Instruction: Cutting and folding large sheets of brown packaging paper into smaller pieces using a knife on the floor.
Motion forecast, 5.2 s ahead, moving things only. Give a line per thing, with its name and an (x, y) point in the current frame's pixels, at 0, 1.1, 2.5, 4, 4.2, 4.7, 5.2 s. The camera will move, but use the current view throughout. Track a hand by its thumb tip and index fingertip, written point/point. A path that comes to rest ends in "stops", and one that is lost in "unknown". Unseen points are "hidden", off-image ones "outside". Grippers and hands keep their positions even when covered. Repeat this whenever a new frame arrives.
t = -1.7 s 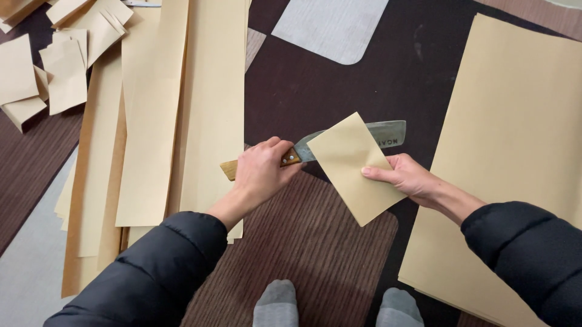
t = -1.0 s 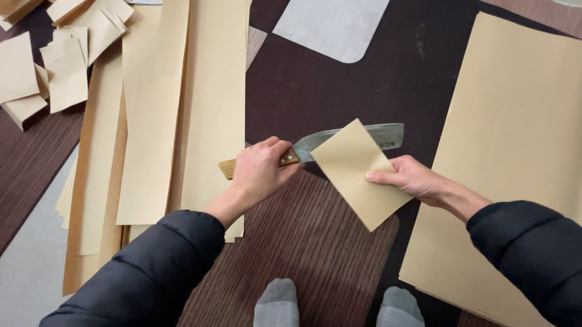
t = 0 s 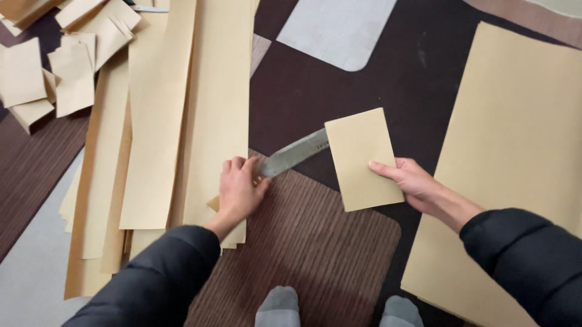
small folded brown paper: (364, 160) (96, 101) stops
small folded brown paper: hidden hidden (312, 160) (350, 197) stops
left hand: (267, 184)/(257, 160) (136, 142)/(131, 137) (307, 176)/(301, 172) (339, 204)/(338, 177) (326, 201)/(328, 174) stops
right hand: (372, 165)/(370, 173) (287, 168)/(281, 172) (383, 181)/(377, 184) (378, 200)/(379, 205) stops

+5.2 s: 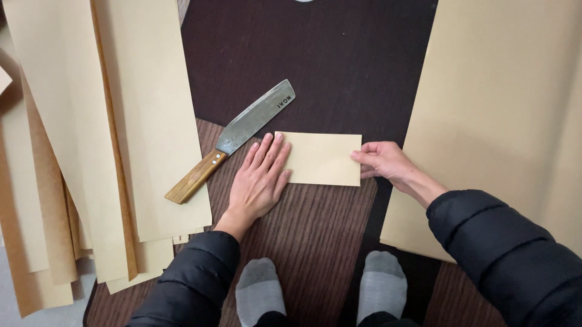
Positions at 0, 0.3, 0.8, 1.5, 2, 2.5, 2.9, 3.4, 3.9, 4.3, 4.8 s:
small folded brown paper: (318, 159) (319, 159) (326, 160) (330, 161) (334, 159) (337, 162) (334, 173) (322, 187) (320, 193) (349, 156) (366, 143)
left hand: (290, 171)/(291, 142) (291, 170)/(291, 142) (298, 172)/(299, 145) (296, 185)/(298, 158) (302, 221)/(309, 195) (303, 219)/(304, 192) (292, 183)/(292, 175) (290, 161)/(293, 163) (285, 162)/(289, 164) (235, 166)/(219, 137) (243, 164)/(221, 152)
right hand: (353, 154)/(357, 158) (353, 154)/(357, 158) (356, 147)/(359, 138) (306, 165)/(297, 153) (309, 163)/(294, 145) (312, 157)/(297, 134) (335, 166)/(340, 133) (326, 193)/(330, 187) (324, 200)/(334, 201) (357, 161)/(353, 167) (375, 149)/(368, 151)

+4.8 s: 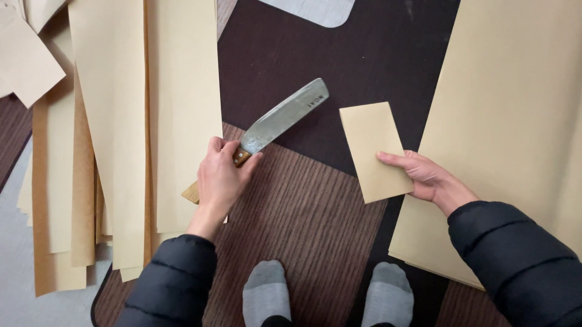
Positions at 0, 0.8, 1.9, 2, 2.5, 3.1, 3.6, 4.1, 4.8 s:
wooden-handled knife: (256, 140) (277, 149) (297, 148) (295, 147) (279, 151) (286, 146) (293, 151) (283, 144) (246, 144)
small folded brown paper: (376, 152) (379, 145) (350, 158) (352, 157) (362, 152) (353, 155) (352, 161) (346, 166) (348, 143)
left hand: (260, 159)/(239, 147) (264, 171)/(249, 153) (294, 167)/(279, 147) (291, 167)/(276, 146) (274, 169)/(261, 148) (281, 166)/(266, 145) (288, 169)/(276, 148) (277, 165)/(264, 142) (257, 158)/(234, 128)
right hand: (384, 158)/(377, 159) (388, 151)/(382, 154) (353, 165)/(355, 169) (355, 165)/(356, 168) (367, 161)/(368, 163) (357, 165)/(358, 166) (353, 168)/(357, 170) (351, 176)/(354, 177) (350, 146)/(347, 154)

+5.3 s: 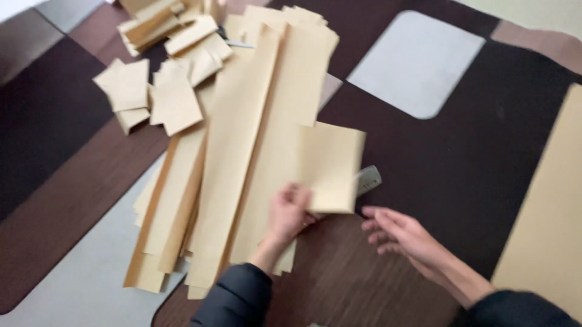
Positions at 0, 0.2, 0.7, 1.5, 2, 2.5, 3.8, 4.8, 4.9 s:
wooden-handled knife: (362, 183) (362, 183) (362, 183) (322, 188) (300, 151) stops
small folded brown paper: (329, 169) (230, 123) (185, 57) stops
large brown paper sheet: (550, 218) (550, 218) (550, 218) (550, 218) outside outside (562, 192) (565, 206) (566, 209)
left hand: (307, 194)/(307, 189) (216, 148)/(213, 144) (204, 121)/(180, 117) (310, 211)/(309, 183) (297, 172)/(289, 151) (349, 176)/(353, 159) (358, 194)/(351, 197) (389, 233)/(398, 205) (401, 239)/(405, 212)
right hand: (378, 216)/(364, 212) (376, 220)/(363, 221) (391, 218)/(377, 217) (479, 247)/(515, 229) (502, 252)/(513, 252) (497, 222)/(499, 226) (451, 212)/(467, 192) (404, 202)/(404, 210) (405, 205)/(406, 214)

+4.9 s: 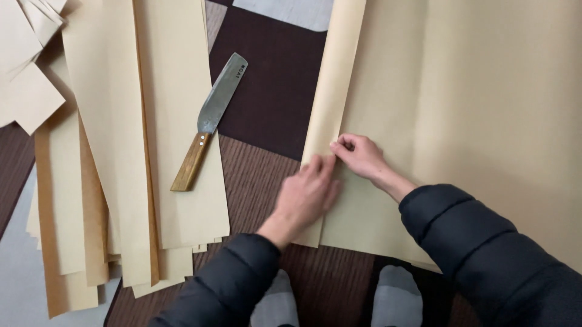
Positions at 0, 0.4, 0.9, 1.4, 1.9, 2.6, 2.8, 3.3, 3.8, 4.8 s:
large brown paper sheet: (450, 118) (445, 138) (443, 153) (445, 164) (442, 166) (442, 164) (445, 163) (435, 138) (427, 128) (425, 124)
left hand: (332, 185)/(329, 156) (311, 210)/(320, 176) (312, 222)/(323, 188) (308, 230)/(319, 196) (309, 230)/(320, 197) (309, 230)/(320, 198) (309, 231)/(320, 199) (301, 230)/(310, 199) (299, 225)/(308, 196) (277, 263)/(291, 240)
right hand: (333, 147)/(336, 155) (342, 158)/(347, 164) (346, 179)/(353, 186) (350, 179)/(355, 185) (351, 180)/(356, 186) (350, 183)/(355, 187) (350, 180)/(355, 184) (319, 187)/(314, 181) (314, 176)/(302, 162) (305, 172)/(301, 145)

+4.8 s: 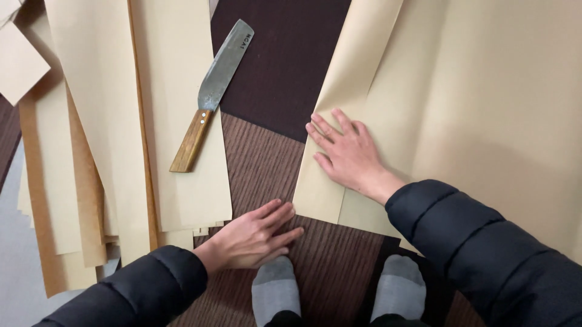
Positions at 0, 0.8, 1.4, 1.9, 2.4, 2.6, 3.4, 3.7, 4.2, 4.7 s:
large brown paper sheet: (459, 104) (445, 68) (452, 62) (442, 53) (431, 38) (428, 30) (433, 45) (452, 69) (456, 91) (445, 86)
left hand: (286, 251)/(300, 227) (298, 178)/(301, 149) (316, 100)/(324, 71) (314, 103)/(320, 74) (309, 103)/(316, 76) (309, 101)/(315, 75) (309, 103)/(317, 72) (313, 101)/(322, 73) (298, 184)/(305, 156) (296, 176)/(302, 146)
right hand: (316, 155)/(311, 125) (320, 105)/(311, 79) (325, 72)/(313, 48) (332, 21)/outside outside outside (308, 33)/(315, 2) (322, 104)/(323, 74) (314, 142)/(299, 119) (318, 92)/(312, 66)

